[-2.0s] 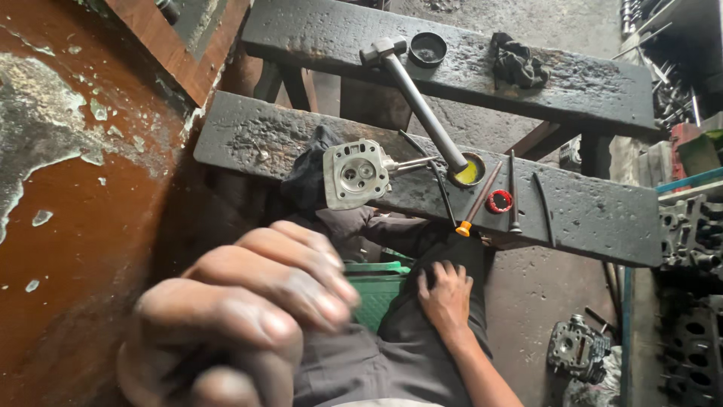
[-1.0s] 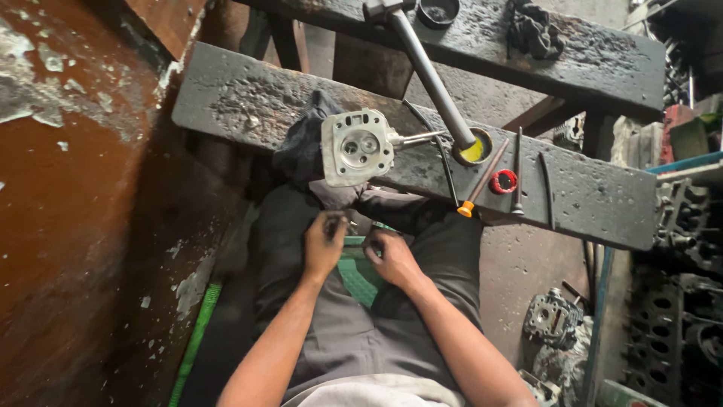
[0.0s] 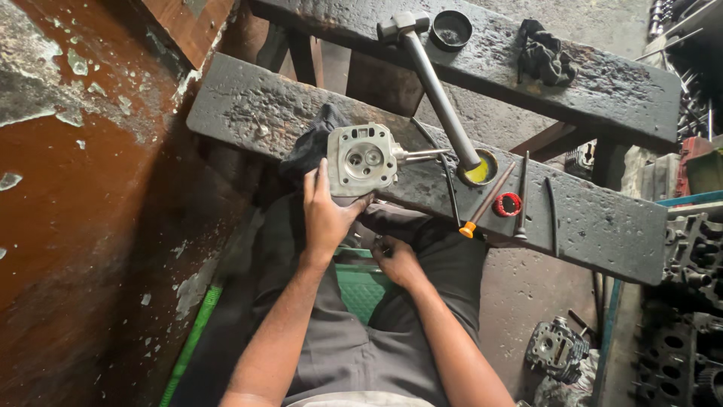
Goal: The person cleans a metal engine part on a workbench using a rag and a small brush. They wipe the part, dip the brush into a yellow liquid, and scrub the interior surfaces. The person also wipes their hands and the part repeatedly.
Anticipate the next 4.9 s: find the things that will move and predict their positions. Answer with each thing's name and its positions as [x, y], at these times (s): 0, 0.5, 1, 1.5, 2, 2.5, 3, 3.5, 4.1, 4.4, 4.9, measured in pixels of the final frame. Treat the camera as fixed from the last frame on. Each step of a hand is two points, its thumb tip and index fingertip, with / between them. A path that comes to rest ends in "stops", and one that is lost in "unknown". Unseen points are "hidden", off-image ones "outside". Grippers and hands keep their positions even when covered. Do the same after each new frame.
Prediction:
small metal engine valve: [263, 130] [263, 130] [263, 130] [263, 130] [267, 128] [376, 233] [382, 239] [375, 237] [378, 231] stops
left hand: [370, 196]/[324, 158] [375, 195]/[324, 159] [357, 219]/[305, 185] [274, 201]/[263, 216] [268, 113]/[258, 111] [366, 219]/[364, 213] [365, 229]/[372, 222] [376, 230]/[373, 229] [384, 226]/[378, 228] stops
right hand: [375, 250]/[377, 245] [372, 249]/[375, 247] [371, 248]/[376, 245] [371, 252]/[373, 248] [375, 252]/[377, 245] [389, 248]/[385, 229] [391, 251]/[385, 237] [450, 147]/[448, 126] [464, 57]/[456, 43] [472, 56]/[460, 39] [474, 52]/[460, 32]

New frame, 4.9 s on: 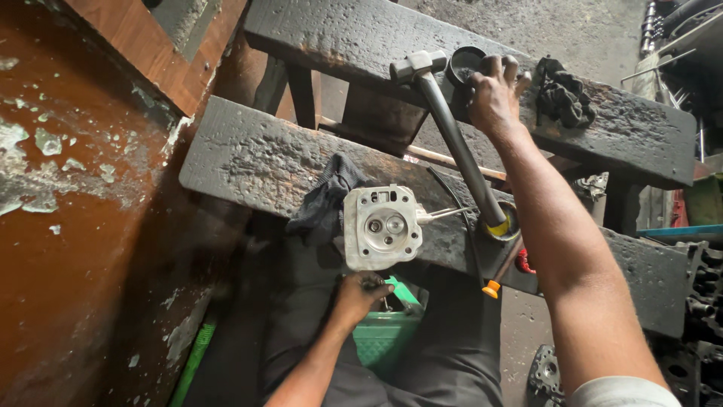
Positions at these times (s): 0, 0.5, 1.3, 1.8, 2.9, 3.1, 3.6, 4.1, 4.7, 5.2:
small metal engine valve: [385, 303] [380, 337] outside outside outside outside outside outside outside [400, 365]
left hand: [391, 289]/[384, 289] [369, 334]/[375, 319] outside outside outside outside outside outside outside outside
right hand: [486, 102]/[472, 79] [486, 288]/[457, 260] outside outside outside outside outside outside outside/[428, 398] [428, 394]/[463, 332]

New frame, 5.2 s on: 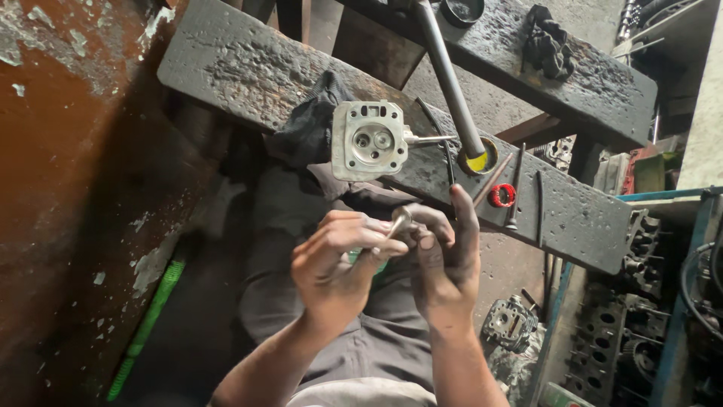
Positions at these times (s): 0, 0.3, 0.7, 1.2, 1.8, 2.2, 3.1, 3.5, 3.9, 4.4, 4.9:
small metal engine valve: [398, 224] [392, 190] [365, 130] [358, 131] [369, 145] stops
dark blue-grey knit rag: [308, 122] [308, 122] [308, 122] [308, 122] [308, 122] [308, 145] [367, 245] [334, 228] [301, 227] [385, 231] [336, 132]
long black rubber hose: [446, 149] [446, 149] [446, 149] [446, 149] [446, 149] [446, 149] [446, 149] [446, 149] [438, 160] [431, 175] [367, 225]
left hand: [396, 244]/[380, 238] [382, 218]/[368, 212] [320, 169]/[325, 172] [326, 166]/[328, 164] [308, 159]/[294, 158] [303, 171]/[308, 177] [358, 243]/[368, 232] [333, 234]/[331, 207] [305, 230]/[305, 208] [360, 257]/[365, 241] [338, 118]/[336, 105]
right hand: [423, 240]/[457, 192] [399, 200]/[461, 145] [375, 133]/[383, 102] [371, 159]/[366, 114] [387, 174]/[387, 120] [382, 214]/[381, 178] [386, 274]/[392, 247] [450, 217]/[462, 208] [440, 209]/[446, 212] [419, 261]/[423, 257] [389, 284]/[391, 281]

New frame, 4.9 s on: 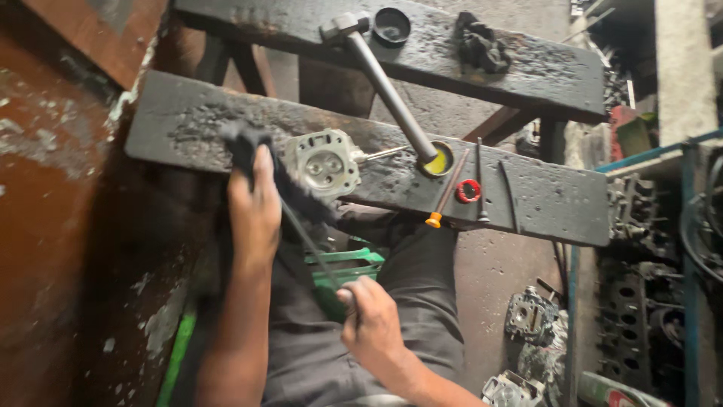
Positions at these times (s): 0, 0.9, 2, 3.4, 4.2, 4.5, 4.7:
dark blue-grey knit rag: [271, 170] [243, 135] stops
long black rubber hose: [311, 245] [296, 242] [322, 270] hidden [323, 257] [319, 252] [316, 246]
left hand: [260, 158]/[262, 147] [272, 201]/[263, 172] [309, 204]/[309, 175] [316, 214]/[313, 183] stops
right hand: [347, 296]/[346, 293] [342, 286]/[333, 269] [325, 231]/[320, 214] [319, 218]/[316, 204] [326, 214]/[316, 204] [336, 211]/[327, 217] [327, 214]/[318, 208]

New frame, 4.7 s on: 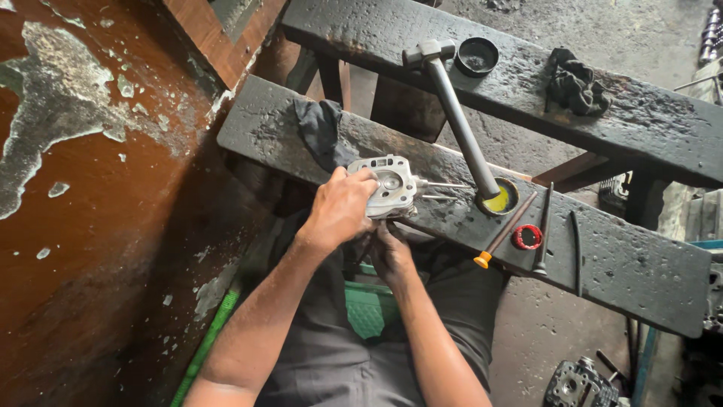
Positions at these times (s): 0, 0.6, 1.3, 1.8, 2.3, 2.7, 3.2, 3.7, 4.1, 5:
long black rubber hose: [365, 251] hidden hidden hidden hidden hidden hidden [375, 260] [389, 254] [433, 235]
left hand: [371, 220]/[375, 190] [383, 227]/[342, 162] [387, 222]/[357, 181] [388, 221]/[359, 180] [388, 223]/[358, 179] [388, 222]/[358, 179] [387, 223]/[356, 180] [387, 224]/[352, 180] [387, 225]/[361, 183] [364, 206]/[357, 193]
right hand: [382, 222]/[374, 215] [380, 242]/[379, 236] [369, 249]/[383, 230] [366, 241]/[380, 226] [369, 242]/[380, 236] [380, 251]/[373, 227] [379, 244]/[378, 231] [378, 243]/[379, 232] [384, 237]/[380, 229] [436, 262]/[437, 252]

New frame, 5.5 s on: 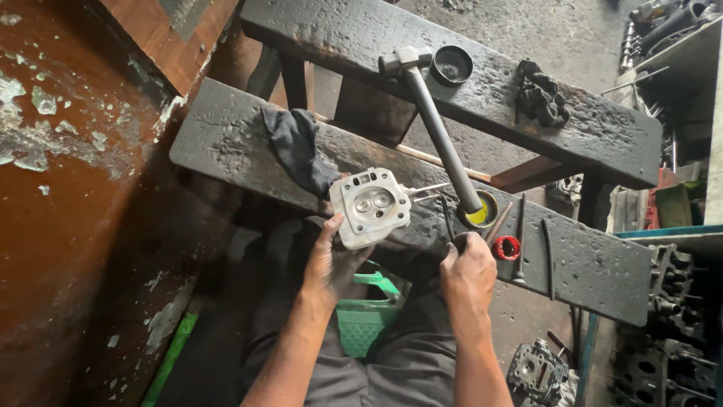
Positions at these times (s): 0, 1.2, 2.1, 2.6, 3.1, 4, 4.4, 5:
aluminium cylinder head: [371, 207] [355, 208] [351, 233] stops
small metal engine valve: [363, 206] hidden hidden hidden hidden hidden [355, 290] hidden
long black rubber hose: [447, 220] hidden [426, 254] stops
small brownish-grey cloth: hidden hidden [320, 252] hidden hidden hidden [347, 297] [325, 276]
left hand: [336, 218]/[352, 208] [332, 212]/[353, 199] [330, 264]/[322, 254] [324, 270]/[325, 265] [327, 263]/[332, 260] [338, 269]/[339, 263] [336, 278]/[336, 268] [337, 288]/[324, 279]
right hand: [452, 242]/[458, 240] [338, 188]/[350, 176] [353, 298]/[350, 288] [333, 293]/[334, 272] [340, 316]/[339, 294] [354, 295]/[354, 280] [361, 320]/[358, 307] [468, 276]/[487, 254]

